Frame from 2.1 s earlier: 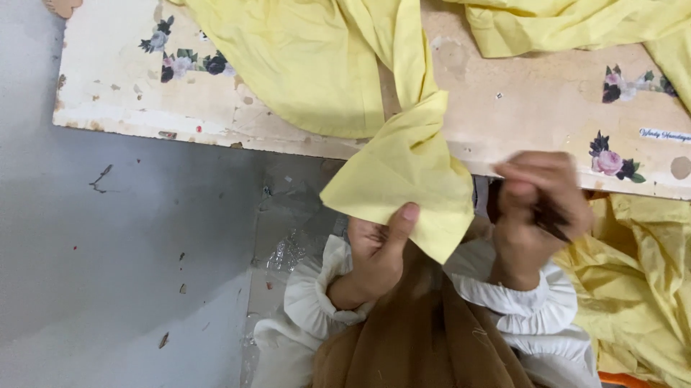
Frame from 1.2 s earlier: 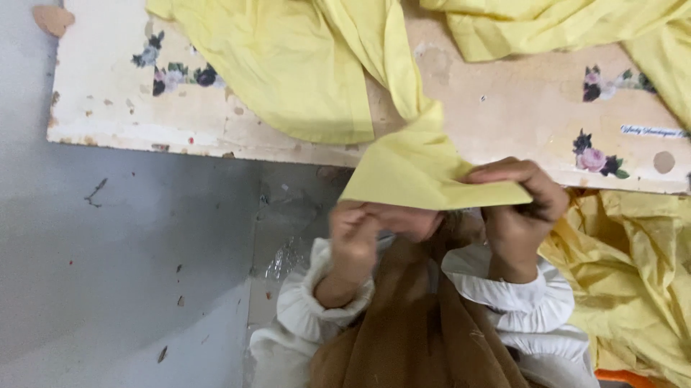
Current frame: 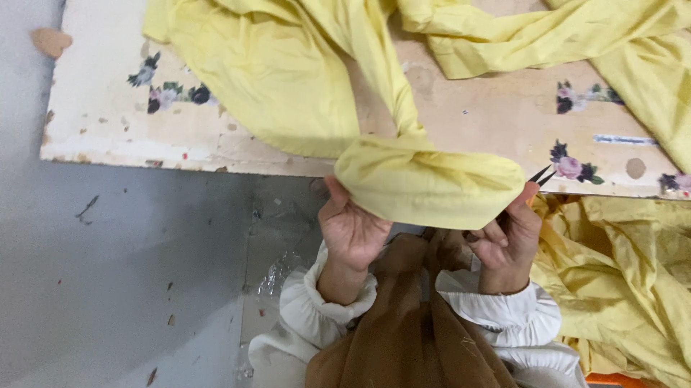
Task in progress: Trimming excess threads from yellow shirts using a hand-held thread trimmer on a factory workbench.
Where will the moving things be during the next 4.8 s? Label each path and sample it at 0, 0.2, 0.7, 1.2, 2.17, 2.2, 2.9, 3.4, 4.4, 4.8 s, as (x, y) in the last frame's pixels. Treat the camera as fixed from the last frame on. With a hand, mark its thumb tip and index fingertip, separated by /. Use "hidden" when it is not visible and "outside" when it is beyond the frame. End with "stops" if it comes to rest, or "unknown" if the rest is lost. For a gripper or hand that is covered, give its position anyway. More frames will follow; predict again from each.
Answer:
yellow shirt: (340, 86) (343, 84) (334, 79) (341, 77) (347, 75) (347, 77) (352, 77) (346, 77) (346, 82) (350, 72)
dark metal thread trimmer: (533, 183) (572, 197) (586, 207) (567, 160) (504, 228) (498, 227) (543, 249) (508, 231) (558, 247) (475, 205)
left hand: (331, 180)/(358, 155) (346, 182)/(364, 156) (423, 175)/(427, 167) (444, 212)/(439, 224) (454, 213)/(462, 211) (454, 213)/(462, 211) (461, 221)/(455, 229) (461, 226)/(457, 229) (456, 227)/(441, 217) (433, 237)/(447, 236)
right hand: (531, 188)/(484, 169) (561, 193)/(534, 208) (548, 218)/(525, 216) (516, 136)/(526, 120) (485, 230)/(508, 203) (481, 232)/(502, 206) (514, 237)/(493, 237) (491, 230)/(511, 214) (519, 239)/(513, 229) (446, 204)/(424, 187)

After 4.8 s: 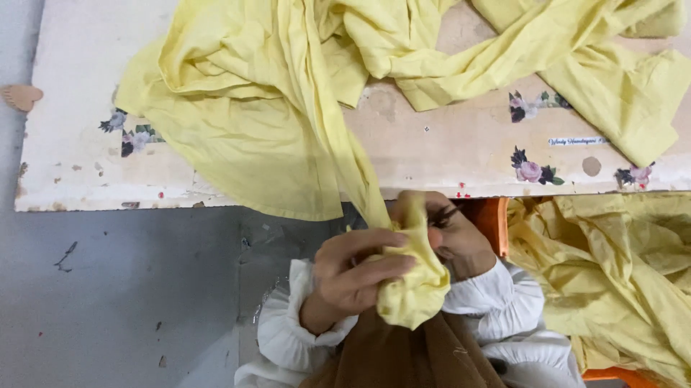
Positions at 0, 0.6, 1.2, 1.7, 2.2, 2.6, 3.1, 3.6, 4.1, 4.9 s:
yellow shirt: (308, 102) (318, 102) (296, 105) stops
dark metal thread trimmer: (441, 217) (469, 230) (497, 243) (477, 234) (462, 301) (475, 241) (463, 245) (477, 230) (514, 205) (590, 224)
left hand: (400, 253)/(414, 250) (353, 291)/(353, 276) (415, 264)/(403, 200) (414, 217)/(404, 199) (392, 200)/(388, 190) (407, 221)/(415, 211) (417, 226)/(421, 223) (423, 229)/(432, 228) (388, 235)/(393, 251) (371, 217)/(378, 224)
right hand: (412, 218)/(394, 203) (431, 183)/(441, 177) (436, 223)/(450, 211) (432, 222)/(439, 202) (425, 283)/(411, 277) (434, 210)/(434, 216) (432, 217)/(424, 217) (445, 212)/(435, 227) (484, 195)/(471, 214) (541, 202)/(528, 203)

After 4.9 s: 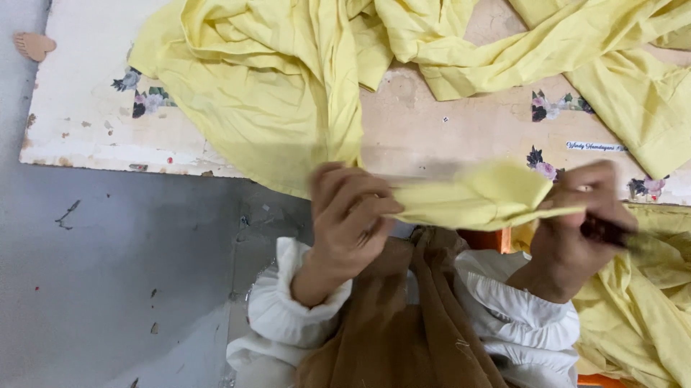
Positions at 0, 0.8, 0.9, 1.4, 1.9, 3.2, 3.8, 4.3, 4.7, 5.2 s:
yellow shirt: (318, 86) (296, 28) outside (459, 84) (504, 81) (475, 73) (412, 80) (412, 119) (415, 125) (410, 117)
dark metal thread trimmer: (607, 232) (509, 81) outside outside outside outside (617, 176) (555, 264) (544, 289) (570, 259)
left hand: (386, 205)/(394, 212) (227, 116)/(172, 100) (175, 128)/(78, 56) (357, 129)/(324, 42) (364, 97)/(369, 88) outside (235, 195)/(237, 179) (483, 227)/(494, 235) (490, 213)/(474, 235) (486, 220)/(495, 218)
right hand: (560, 206)/(544, 206) (495, 85)/(500, 60) (667, 57)/(673, 43) (680, 66)/(687, 49) outside outside (592, 154)/(623, 123) (515, 234)/(513, 243) (517, 273)/(532, 259) (537, 249)/(563, 247)

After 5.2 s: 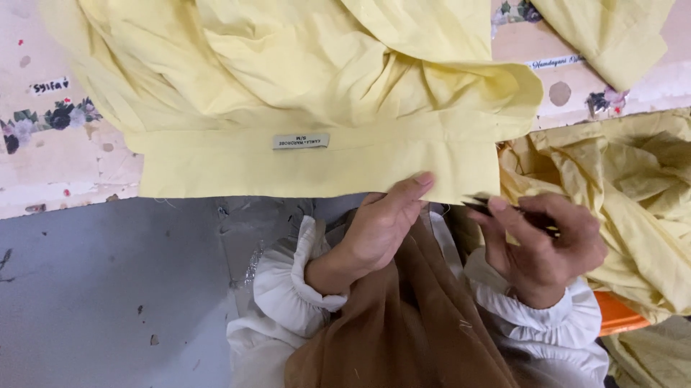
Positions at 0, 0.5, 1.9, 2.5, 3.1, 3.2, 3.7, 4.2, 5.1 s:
yellow shirt: (308, 81) (301, 80) (283, 64) (297, 72) (287, 69) (284, 69) (283, 71) (286, 86) (299, 86)
dark metal thread trimmer: (507, 213) (475, 208) (540, 169) (477, 190) (375, 193) (389, 197) (378, 190) (429, 242) (347, 212)
left hand: (420, 183)/(431, 177) (426, 176)/(438, 184) (373, 154)/(373, 157) (337, 181)/(318, 142) (347, 198)/(357, 179) (348, 198)/(359, 181) (351, 213)/(364, 192) (291, 222)/(276, 168) (300, 227)/(300, 200)
right hand: (474, 207)/(497, 203) (471, 215)/(465, 209) (530, 143)/(539, 110) (448, 156)/(455, 152) (340, 207)/(348, 191) (344, 215)/(348, 204) (330, 166)/(328, 170) (405, 215)/(377, 223) (331, 209)/(344, 194)

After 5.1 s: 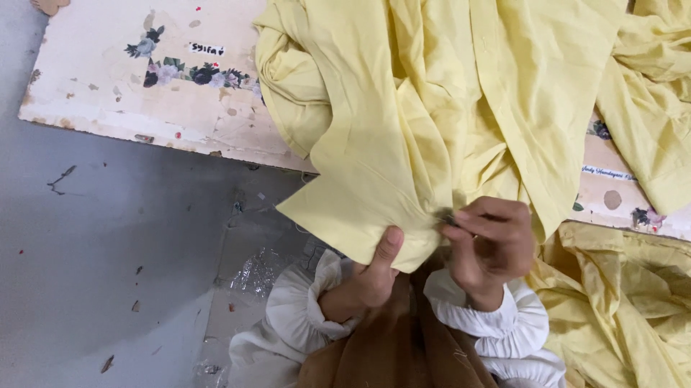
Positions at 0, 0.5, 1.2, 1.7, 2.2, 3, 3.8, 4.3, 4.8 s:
dark metal thread trimmer: (459, 223) (494, 340) (448, 226) (473, 235) (469, 216) (419, 232) (424, 264) (440, 257) (510, 267)
left hand: (383, 229)/(388, 207) (394, 227)/(396, 203) (401, 231)/(400, 202) (412, 231)/(408, 200) (402, 226)/(395, 190) (402, 226)/(374, 165) (406, 233)/(369, 166) (389, 235)/(400, 154) (373, 264)/(396, 258)
right hand: (445, 216)/(462, 208) (450, 332)/(445, 308) (446, 233)/(450, 216) (445, 260)/(504, 192) (449, 199)/(443, 188) (399, 257)/(423, 212) (411, 279)/(440, 269) (414, 224)/(414, 234) (474, 234)/(481, 216)

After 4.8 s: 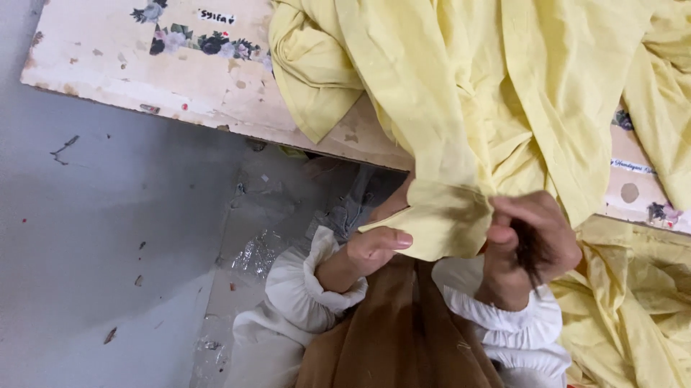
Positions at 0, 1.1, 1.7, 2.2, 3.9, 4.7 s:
yellow shirt: (453, 102) (459, 102) (471, 92) (472, 93) (463, 91) (473, 89)
dark metal thread trimmer: (526, 257) (534, 220) (582, 193) (534, 206) (491, 239) (478, 197)
left hand: (379, 251)/(402, 246) (479, 206)/(476, 190) (438, 182)/(417, 201) (446, 199)/(420, 211) (448, 202)/(444, 211) (456, 188)/(444, 209)
right hand: (489, 221)/(498, 203) (500, 214)/(506, 205) (567, 176)/(603, 137) (514, 200)/(511, 189) (463, 208)/(466, 185) (463, 192)/(479, 182)

